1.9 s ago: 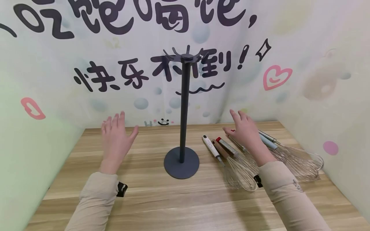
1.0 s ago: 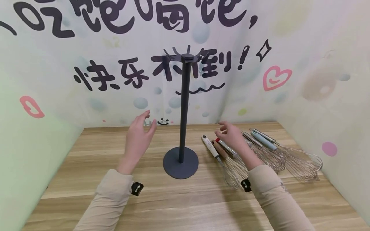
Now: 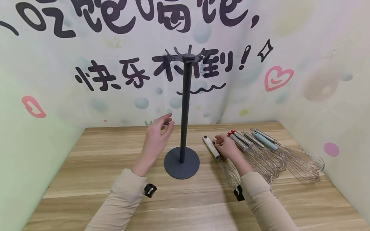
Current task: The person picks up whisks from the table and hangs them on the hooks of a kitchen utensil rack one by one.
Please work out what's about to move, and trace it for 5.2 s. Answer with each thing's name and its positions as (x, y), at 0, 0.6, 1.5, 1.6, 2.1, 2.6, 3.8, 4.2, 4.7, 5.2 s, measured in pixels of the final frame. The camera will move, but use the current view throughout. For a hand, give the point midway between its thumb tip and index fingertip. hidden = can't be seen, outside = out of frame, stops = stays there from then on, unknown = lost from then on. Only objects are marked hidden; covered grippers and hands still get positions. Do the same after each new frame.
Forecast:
small whisk with white handle: (220, 158) (220, 158) (215, 158) (215, 157) (214, 157) (215, 155) (217, 141) (218, 135) (219, 130) (220, 126)
left hand: (173, 119) (180, 121) (185, 123) (185, 123) (186, 124) stops
right hand: (215, 141) (216, 146) (211, 150) (210, 150) (209, 151) (210, 150) (214, 131) (216, 126) (217, 121) (219, 115)

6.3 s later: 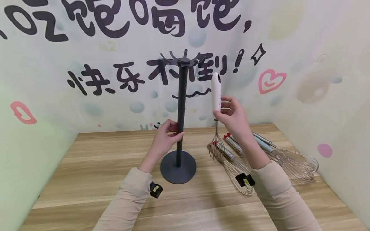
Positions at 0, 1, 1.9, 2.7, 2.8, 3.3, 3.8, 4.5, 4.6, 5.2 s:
small whisk with white handle: (217, 116) (215, 108) (215, 101) (214, 100) (214, 100) (212, 101) (209, 103) (205, 104) stops
right hand: (216, 105) (214, 97) (214, 90) (213, 89) (212, 89) (210, 91) (207, 93) (204, 95) stops

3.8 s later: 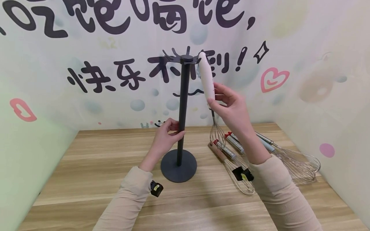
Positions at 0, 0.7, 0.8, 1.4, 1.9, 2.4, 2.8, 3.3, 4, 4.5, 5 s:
small whisk with white handle: (210, 102) (207, 103) (207, 103) (207, 102) (209, 100) (208, 99) (206, 99) (204, 96) stops
right hand: (209, 91) (206, 93) (205, 93) (205, 94) (204, 97) (204, 100) (205, 106) (207, 116) (217, 123) (217, 134) (218, 140)

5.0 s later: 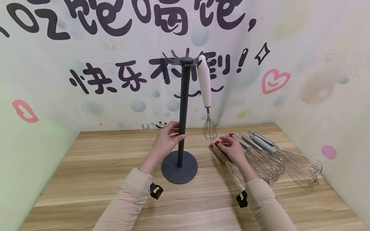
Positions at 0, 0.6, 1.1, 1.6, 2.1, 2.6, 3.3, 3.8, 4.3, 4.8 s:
right hand: (219, 141) (219, 146) (218, 150) (217, 152) (216, 152) (216, 155) (216, 157) (218, 155) (217, 149) (217, 142)

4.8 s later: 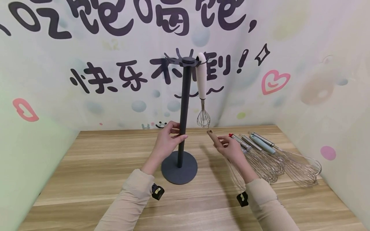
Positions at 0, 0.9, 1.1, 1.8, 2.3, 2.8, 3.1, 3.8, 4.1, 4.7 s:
whisk with brown wooden handle: (228, 158) (231, 145) (233, 142) (234, 133) (234, 122) (230, 113) (228, 107) (226, 101) (224, 100) (222, 101)
right hand: (217, 142) (226, 127) (228, 124) (230, 114) (230, 104) (227, 96) (226, 91) (223, 83) (222, 83) (219, 84)

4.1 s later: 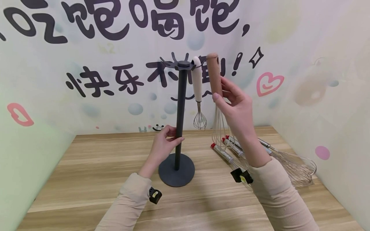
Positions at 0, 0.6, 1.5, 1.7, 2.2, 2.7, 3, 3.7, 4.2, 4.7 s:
whisk with brown wooden handle: (219, 102) (216, 103) (211, 103) (210, 103) (207, 103) stops
right hand: (216, 86) (214, 87) (208, 87) (208, 87) (205, 87) (204, 88) (205, 91) (205, 94) (206, 97) (207, 99)

